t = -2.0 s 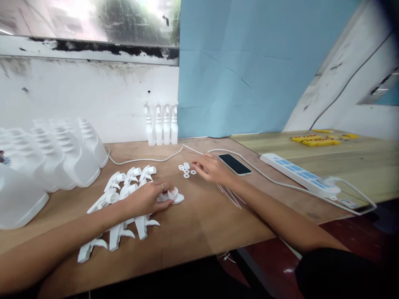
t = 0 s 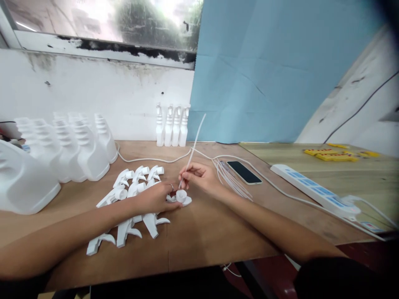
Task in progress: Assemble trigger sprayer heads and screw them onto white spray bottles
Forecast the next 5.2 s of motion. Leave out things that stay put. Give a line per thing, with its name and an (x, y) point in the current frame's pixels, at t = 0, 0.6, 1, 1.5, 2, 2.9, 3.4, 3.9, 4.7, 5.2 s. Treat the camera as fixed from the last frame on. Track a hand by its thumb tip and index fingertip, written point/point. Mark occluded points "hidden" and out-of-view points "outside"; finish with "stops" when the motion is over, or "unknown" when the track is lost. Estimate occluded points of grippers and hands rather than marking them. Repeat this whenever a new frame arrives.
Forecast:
white trigger sprayer head: (181, 199) (181, 199) (182, 199) (182, 199) (182, 200) (194, 170) (235, 85) (272, 71) (254, 74) (199, 118)
thin translucent dip tube: (194, 148) (207, 151) (205, 149) (196, 148) (180, 159) (193, 145) (196, 121) (201, 90) (198, 107) hidden
white plastic spray bottle: (28, 183) (28, 183) (28, 183) (28, 183) (28, 183) (28, 183) (82, 166) (132, 151) hidden (218, 165)
left hand: (182, 205)/(182, 197) (181, 205)/(183, 196) (181, 205)/(185, 197) (182, 205)/(183, 198) (182, 204)/(178, 200) (122, 145)/(114, 130) unknown
right hand: (183, 174)/(182, 175) (184, 182)/(186, 184) (184, 181)/(187, 184) (181, 187)/(184, 191) (179, 191)/(185, 195) (195, 172)/(191, 159) (226, 96)/(221, 99) (273, 70)/(241, 86) (252, 79)/(226, 94) (198, 133)/(196, 131)

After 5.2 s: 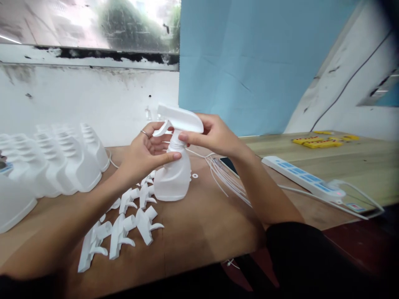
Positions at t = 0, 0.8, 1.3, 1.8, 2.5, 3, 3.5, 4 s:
white trigger sprayer head: (179, 121) (170, 132) (166, 132) stops
white plastic spray bottle: (173, 174) (169, 184) (161, 188) (163, 189) (163, 190) stops
left hand: (183, 155)/(171, 127) (161, 136)/(162, 123) (158, 136)/(159, 125) (156, 135)/(158, 125) (157, 138)/(156, 127) stops
right hand: (178, 136)/(179, 134) (168, 143)/(163, 141) (168, 145)/(162, 146) (164, 148)/(160, 145) stops

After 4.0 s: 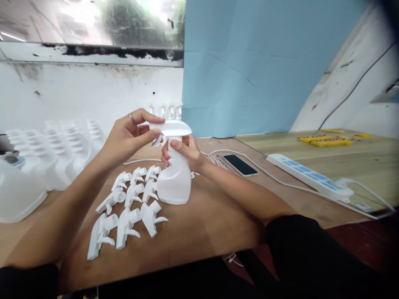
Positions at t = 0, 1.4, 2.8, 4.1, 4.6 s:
white trigger sprayer head: (171, 129) (172, 129) (172, 130) (134, 93) (139, 108)
white plastic spray bottle: (175, 178) (176, 179) (176, 180) (144, 127) (144, 134)
left hand: (162, 133)/(161, 124) (166, 131)/(162, 124) (161, 129)/(164, 120) (146, 125)/(138, 123) (149, 133)/(139, 128)
right hand: (170, 141)/(164, 140) (169, 139)/(166, 147) (165, 151)/(156, 148) (209, 156)/(202, 153) (213, 181)/(209, 186)

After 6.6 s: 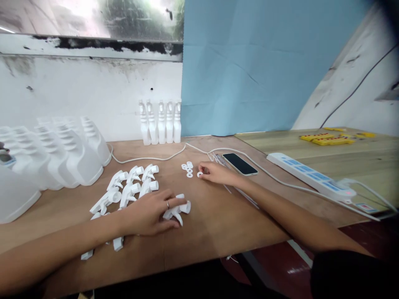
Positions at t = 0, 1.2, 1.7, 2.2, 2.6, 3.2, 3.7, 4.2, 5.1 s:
white trigger sprayer head: (176, 210) (164, 170) stops
white trigger sprayer head: (118, 242) (128, 219) (169, 184) (165, 187) stops
white trigger sprayer head: (88, 252) (88, 252) (88, 252) (142, 236) (176, 225) (167, 212) stops
small white ring gasket: (199, 174) (196, 174) (196, 174) (195, 174) (187, 182) (169, 204) hidden hidden hidden
left hand: (177, 223)/(184, 206) (129, 240)/(136, 225) (173, 199)/(176, 188) unknown
right hand: (200, 175)/(201, 175) (196, 176)/(195, 178) (196, 176)/(195, 178) (195, 176)/(193, 178) (194, 174)/(192, 177) (180, 209)/(169, 207) (178, 221)/(171, 210) (179, 217)/(174, 214) (182, 216)/(174, 203)

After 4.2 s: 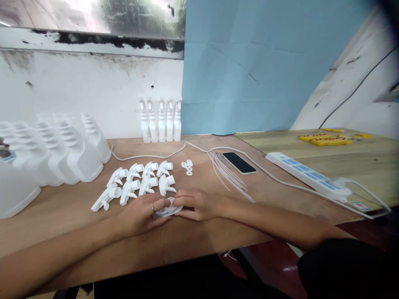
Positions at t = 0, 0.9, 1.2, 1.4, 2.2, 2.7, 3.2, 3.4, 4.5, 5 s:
thin translucent dip tube: hidden hidden hidden hidden (222, 164) (183, 152) (176, 151) (175, 152) (171, 154) (161, 156)
left hand: (169, 215)/(171, 207) (169, 214)/(171, 203) (168, 214)/(173, 202) (168, 213)/(172, 203) (169, 214)/(174, 198) (169, 215)/(174, 201) (170, 215)/(173, 201) (169, 215)/(172, 202) (169, 216)/(169, 207) (167, 216)/(170, 206)
right hand: (178, 213)/(173, 210) (182, 212)/(174, 200) (203, 161)/(201, 163) (215, 154)/(216, 158) (219, 156)/(224, 161) (182, 161)/(186, 163) (166, 158)/(182, 174) (165, 161)/(180, 178) (165, 166)/(176, 183) (160, 175)/(174, 190)

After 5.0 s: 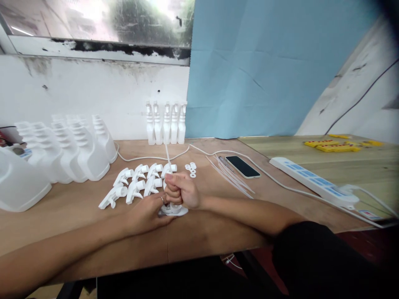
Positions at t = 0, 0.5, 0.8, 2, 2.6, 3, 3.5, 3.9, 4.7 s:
white trigger sprayer head: (175, 209) (173, 206) (174, 185) (232, 89) (252, 80) (251, 82) (249, 80) (186, 139) (173, 143)
thin translucent dip tube: (168, 157) (162, 157) (166, 149) (177, 126) (184, 108) (182, 112) (186, 112) hidden hidden
white plastic spray bottle: (22, 183) (22, 183) (22, 183) hidden (96, 169) (111, 175) (134, 185) (157, 194) (177, 202)
left hand: (171, 216)/(175, 207) (173, 213)/(173, 206) (178, 184)/(171, 190) unknown
right hand: (167, 175)/(179, 190) (162, 172)/(154, 169) (187, 166)/(160, 168) (219, 100)/(215, 100) (245, 89)/(221, 89) (239, 91)/(220, 91) (233, 97)/(207, 98) (178, 168)/(178, 147) (170, 172)/(164, 159)

